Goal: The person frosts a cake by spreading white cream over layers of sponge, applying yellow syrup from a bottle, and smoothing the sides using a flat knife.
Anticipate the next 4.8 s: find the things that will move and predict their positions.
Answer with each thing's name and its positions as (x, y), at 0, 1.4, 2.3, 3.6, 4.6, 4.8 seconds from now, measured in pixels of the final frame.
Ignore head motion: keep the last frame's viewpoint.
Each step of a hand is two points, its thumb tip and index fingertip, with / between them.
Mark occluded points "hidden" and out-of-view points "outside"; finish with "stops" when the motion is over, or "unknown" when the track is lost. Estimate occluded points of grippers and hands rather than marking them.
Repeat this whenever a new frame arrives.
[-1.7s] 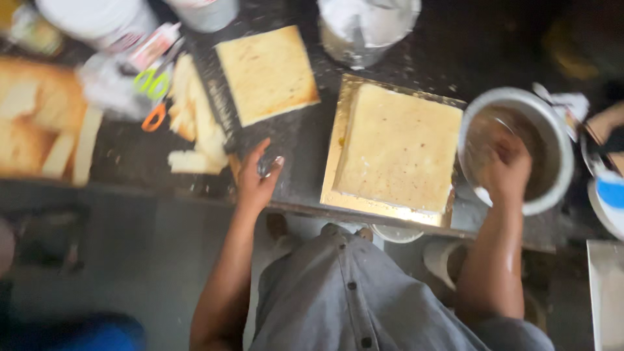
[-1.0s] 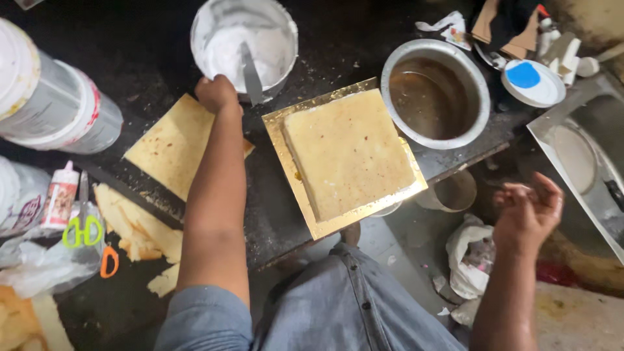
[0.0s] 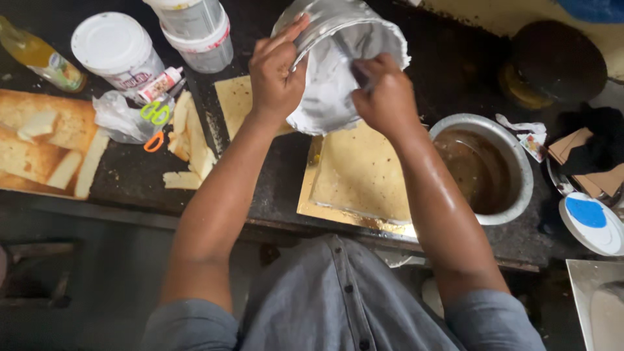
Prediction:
metal bowl of white cream: (336, 66) (350, 58) (351, 47) (326, 48) (303, 90) (303, 90)
flat metal icing spatula: (353, 62) (380, 106) (413, 166) (398, 198) (420, 168) (419, 170)
square sponge cake on gold board: (365, 177) (365, 177) (365, 177) (365, 177) (348, 166) (339, 175)
left hand: (302, 55)/(284, 71) (297, 67)/(288, 83) (296, 22)/(278, 48) (287, 24)/(293, 29) (283, 147)/(296, 151) (272, 158)/(283, 161)
right hand: (360, 92)/(356, 63) (384, 131)/(375, 109) (409, 195)/(403, 179) (413, 224)/(413, 200) (411, 202)/(417, 184) (415, 203)/(417, 187)

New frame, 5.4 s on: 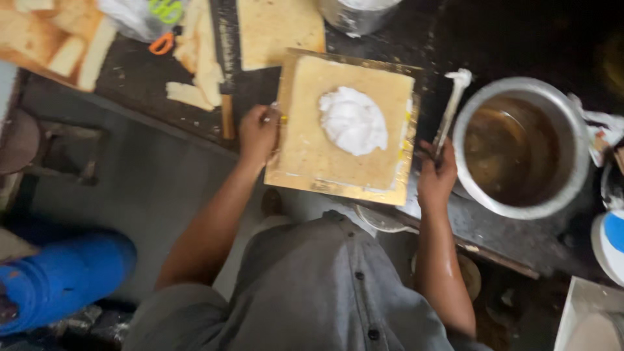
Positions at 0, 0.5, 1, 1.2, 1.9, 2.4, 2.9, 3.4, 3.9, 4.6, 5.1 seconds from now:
flat metal icing spatula: (448, 117) (467, 128) (523, 115) (459, 145) (464, 107) (384, 161) (396, 153) (356, 169) (375, 178) (400, 152) (404, 161)
square sponge cake on gold board: (346, 127) (339, 124) (325, 101) (336, 107) (340, 119) (356, 122) (355, 119) (343, 116) (354, 114) (345, 118) (351, 115)
left hand: (274, 109)/(275, 114) (275, 109)/(275, 105) (251, 96)/(249, 85) (282, 69)/(280, 62) (273, 115)/(277, 106) (285, 135)/(298, 140) (248, 125)/(298, 140) (250, 124)/(297, 137) (261, 128)/(306, 139) (257, 134)/(306, 148) (257, 127)/(305, 138)
right hand: (429, 157)/(441, 133) (422, 152)/(447, 133) (470, 147)/(479, 133) (425, 173)/(426, 165) (439, 154)/(454, 131) (398, 192)/(395, 171) (405, 177)/(403, 161) (368, 204)/(369, 185) (384, 209)/(386, 193) (404, 184)/(408, 167) (404, 194)/(409, 172)

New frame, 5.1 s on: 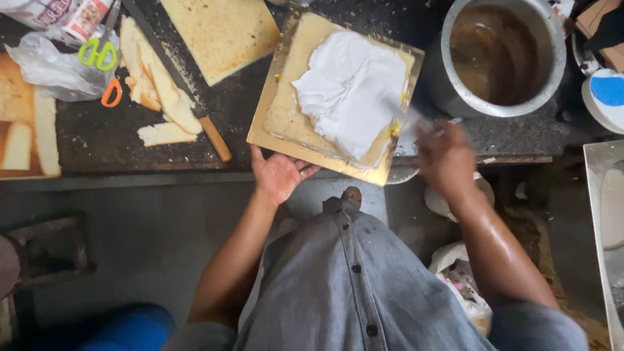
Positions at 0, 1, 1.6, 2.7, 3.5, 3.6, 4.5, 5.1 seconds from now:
flat metal icing spatula: (408, 119) (396, 113) (397, 114) (408, 96) (375, 147) (412, 102) (363, 140) (413, 111)
left hand: (252, 141)/(300, 133) (261, 145)/(308, 143) (259, 149)/(305, 144) (268, 150)/(312, 146) (276, 144)/(314, 145) (279, 149)/(317, 151) (263, 149)/(302, 146) (265, 151)/(305, 150)
right hand: (418, 150)/(416, 127) (409, 140)/(402, 122) (415, 150)/(417, 128) (415, 122)/(416, 106) (399, 170)/(389, 150) (430, 139)/(420, 118) (391, 174)/(379, 155) (427, 152)/(432, 129)

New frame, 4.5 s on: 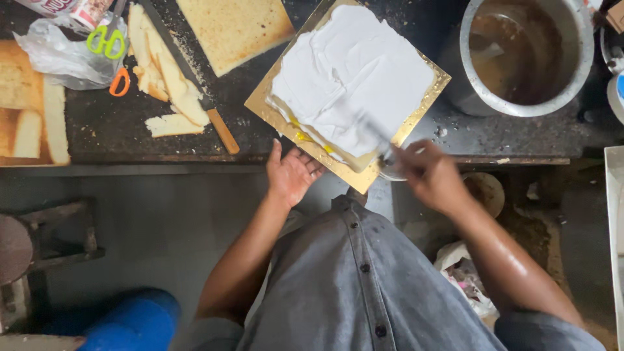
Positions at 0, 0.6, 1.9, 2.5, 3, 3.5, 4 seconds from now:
flat metal icing spatula: (376, 134) (429, 106) (417, 112) (378, 151) (428, 126) (364, 153) (417, 115)
left hand: (273, 140)/(312, 138) (275, 141)/(315, 142) (275, 137)/(316, 137) (307, 139)/(342, 142) (271, 136)/(306, 131) (289, 139)/(332, 140) (287, 137)/(311, 135)
right hand: (403, 170)/(392, 150) (442, 149)/(449, 125) (432, 153)/(434, 131) (403, 178)/(398, 162) (437, 166)/(444, 143) (385, 186)/(381, 162) (430, 155)/(437, 134)

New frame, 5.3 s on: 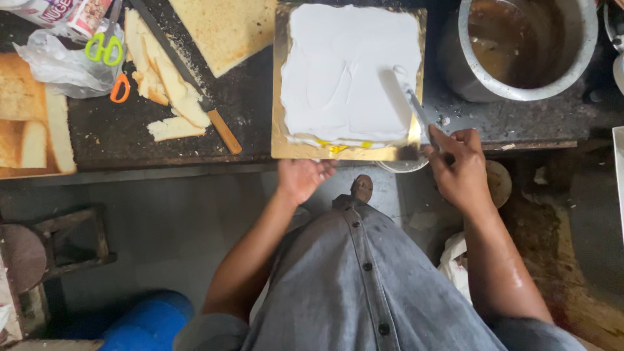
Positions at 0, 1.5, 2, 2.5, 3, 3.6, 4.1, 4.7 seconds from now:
flat metal icing spatula: (417, 110) (396, 117) (417, 101) (422, 113) (378, 128) (415, 112) (406, 82) (442, 157)
left hand: (292, 142)/(326, 146) (270, 145)/(316, 143) (305, 148)/(354, 156) (266, 145)/(307, 138) (286, 144)/(335, 142) (288, 147)/(327, 144) (313, 174)/(314, 161) (372, 210)/(352, 215)
right hand: (428, 152)/(435, 129) (416, 153)/(417, 132) (432, 143)/(429, 117) (432, 154)/(437, 131) (402, 162)/(393, 143) (427, 153)/(435, 130) (384, 136)/(380, 126) (524, 110)/(524, 92)

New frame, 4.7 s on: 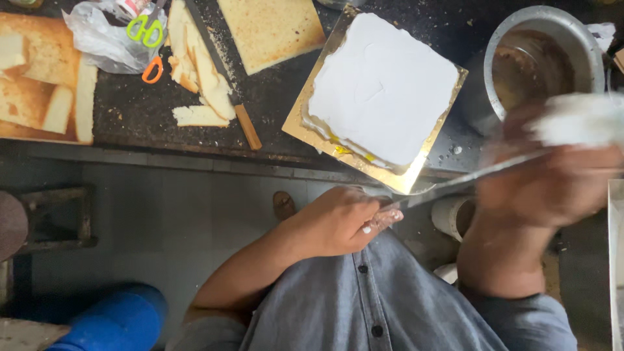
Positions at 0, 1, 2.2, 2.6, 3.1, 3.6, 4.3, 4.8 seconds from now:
flat metal icing spatula: (468, 177) (448, 86) (393, 158) (450, 138) (439, 169) (431, 168) (423, 157) (382, 190)
left hand: (391, 220)/(369, 223) (276, 87)/(281, 99) (288, 137)/(337, 143) (302, 146)/(346, 156) (289, 128)/(329, 128) (304, 138)/(340, 139) (294, 140)/(336, 143) (291, 143)/(334, 145)
right hand: (553, 143)/(555, 126) (446, 147)/(457, 135) (420, 203)/(422, 193) (452, 193)/(457, 185) (448, 220)/(457, 212) (438, 214)/(447, 206) (437, 205)/(441, 190) (414, 226)/(414, 210)

